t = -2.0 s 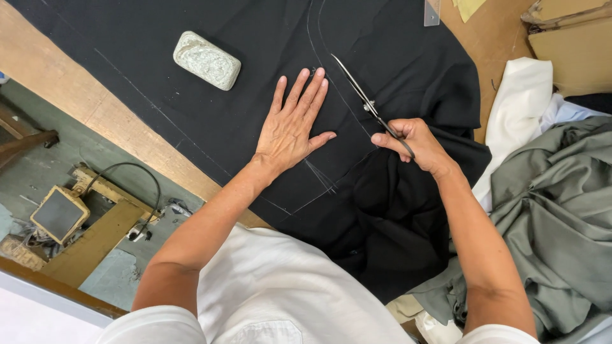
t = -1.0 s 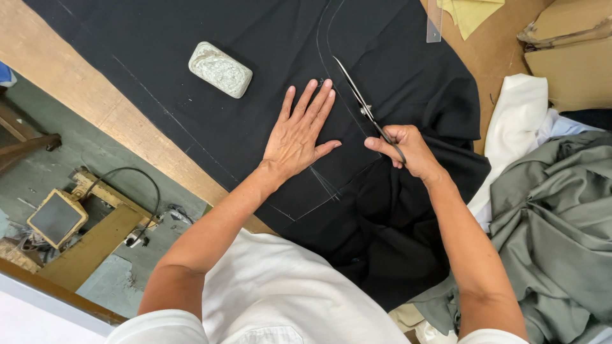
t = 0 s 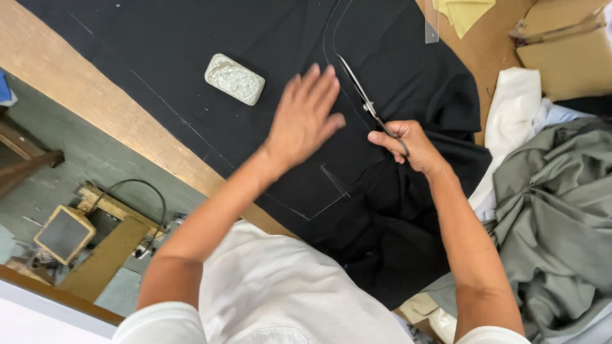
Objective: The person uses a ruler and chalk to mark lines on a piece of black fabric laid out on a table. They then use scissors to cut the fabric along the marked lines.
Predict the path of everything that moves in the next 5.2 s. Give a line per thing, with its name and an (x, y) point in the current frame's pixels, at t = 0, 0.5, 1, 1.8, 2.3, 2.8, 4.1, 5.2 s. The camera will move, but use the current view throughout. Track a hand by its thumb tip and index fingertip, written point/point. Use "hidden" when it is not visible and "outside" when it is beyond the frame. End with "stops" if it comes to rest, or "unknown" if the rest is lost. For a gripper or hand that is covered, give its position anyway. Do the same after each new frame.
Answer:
metal tailor's scissors: (370, 107) (365, 105) (359, 105) (348, 104) (340, 93) (337, 90) (321, 70) (322, 49)
left hand: (342, 120)/(337, 81) (312, 52)/(331, 25) (312, 53)/(327, 24) (311, 50)/(326, 19) (309, 48)/(326, 18) (311, 47)/(327, 18) (317, 14)/outside outside
right hand: (370, 137)/(391, 148) (360, 134)/(394, 143) (352, 139)/(392, 144) (338, 136)/(370, 147) (328, 120)/(353, 140) (322, 117)/(345, 139) (300, 89)/(306, 124) (296, 65)/(302, 101)

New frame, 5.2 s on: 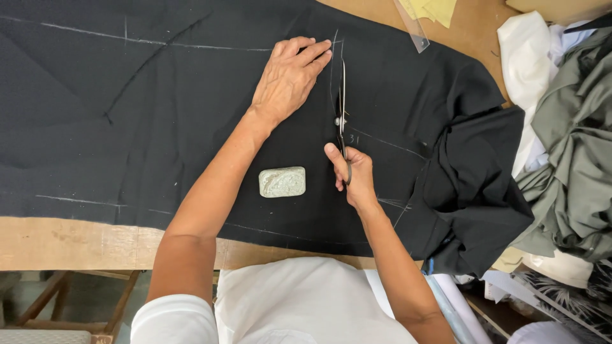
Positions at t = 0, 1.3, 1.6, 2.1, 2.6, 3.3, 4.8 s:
metal tailor's scissors: (341, 121) (342, 98) (342, 98) (342, 91) (344, 91) (387, 72) (390, 28)
left hand: (316, 65)/(330, 51) (314, 64)/(333, 50) (313, 65)/(333, 50) (313, 64)/(333, 50) (317, 67)/(333, 53) (328, 91)/(336, 77) (317, 91)/(336, 71)
right hand: (327, 145)/(347, 172) (327, 119)/(343, 150) (326, 121)/(343, 150) (325, 114)/(343, 143) (328, 115)/(349, 142) (405, 80)/(421, 101) (421, 48)/(453, 12)

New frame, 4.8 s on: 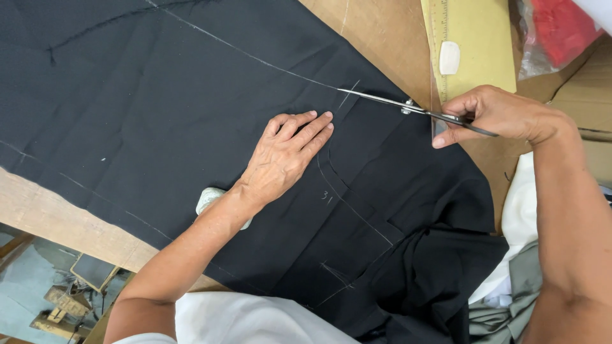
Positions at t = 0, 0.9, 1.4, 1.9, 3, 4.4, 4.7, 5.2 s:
metal tailor's scissors: (409, 108) (392, 104) (392, 104) (381, 102) (358, 96) (336, 91) (317, 86) (302, 85)
left hand: (304, 134)/(331, 126) (303, 134)/(332, 127) (303, 136)/(332, 127) (309, 137)/(332, 130) (206, 96)/(160, 41) (207, 97)/(156, 45) stops
right hand: (431, 144)/(478, 126) (419, 138)/(458, 126) (417, 142)/(464, 110) (404, 138)/(439, 132) (380, 134)/(424, 113) (357, 128)/(400, 115) (337, 122)/(378, 110) (323, 121)/(364, 116)

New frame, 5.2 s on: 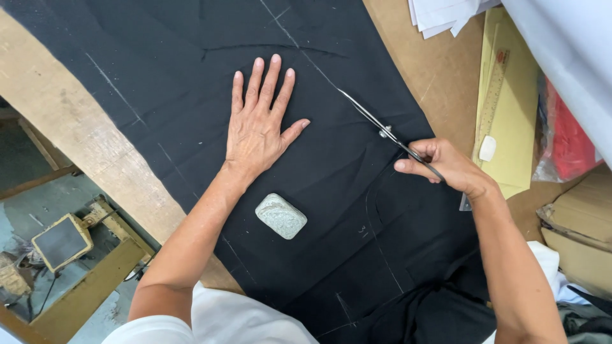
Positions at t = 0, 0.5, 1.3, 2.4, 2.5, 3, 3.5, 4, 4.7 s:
metal tailor's scissors: (386, 132) (377, 126) (376, 128) (407, 153) (406, 155) (376, 126) (367, 117) (364, 110) (355, 102)
narrow black fabric strip: (275, 41) (275, 41) (281, 41) outside (431, 15) stops
left hand: (311, 119)/(293, 70) (309, 122)/(294, 71) (290, 85)/(265, 46) (478, 39)/outside (429, 80)/(452, 64) (287, 97)/(252, 46) (291, 98)/(255, 45) stops
right hand: (394, 164)/(431, 170) (386, 166)/(412, 170) (382, 163)/(420, 164) (383, 165)/(423, 166) (383, 165)/(419, 167) (383, 159)/(422, 161) (374, 150)/(412, 152) (372, 142)/(409, 145) (361, 136)/(385, 146)

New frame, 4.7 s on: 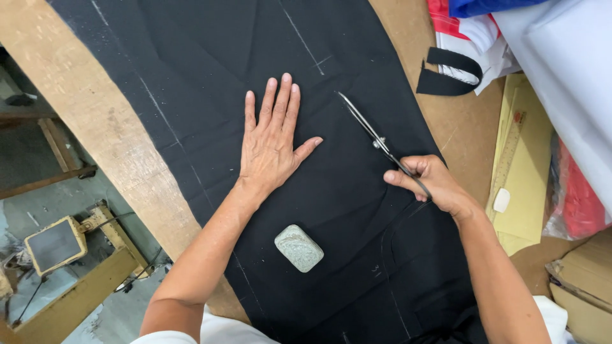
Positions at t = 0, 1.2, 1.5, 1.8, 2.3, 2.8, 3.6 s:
metal tailor's scissors: (381, 143) (357, 116) (355, 117) (353, 115) (345, 107) stops
right hand: (384, 176)/(406, 188) (358, 148)/(382, 165) (355, 153)/(381, 165) (354, 145)/(379, 162) (343, 141)/(368, 155) (350, 141)/(372, 151) (346, 140)/(368, 149)

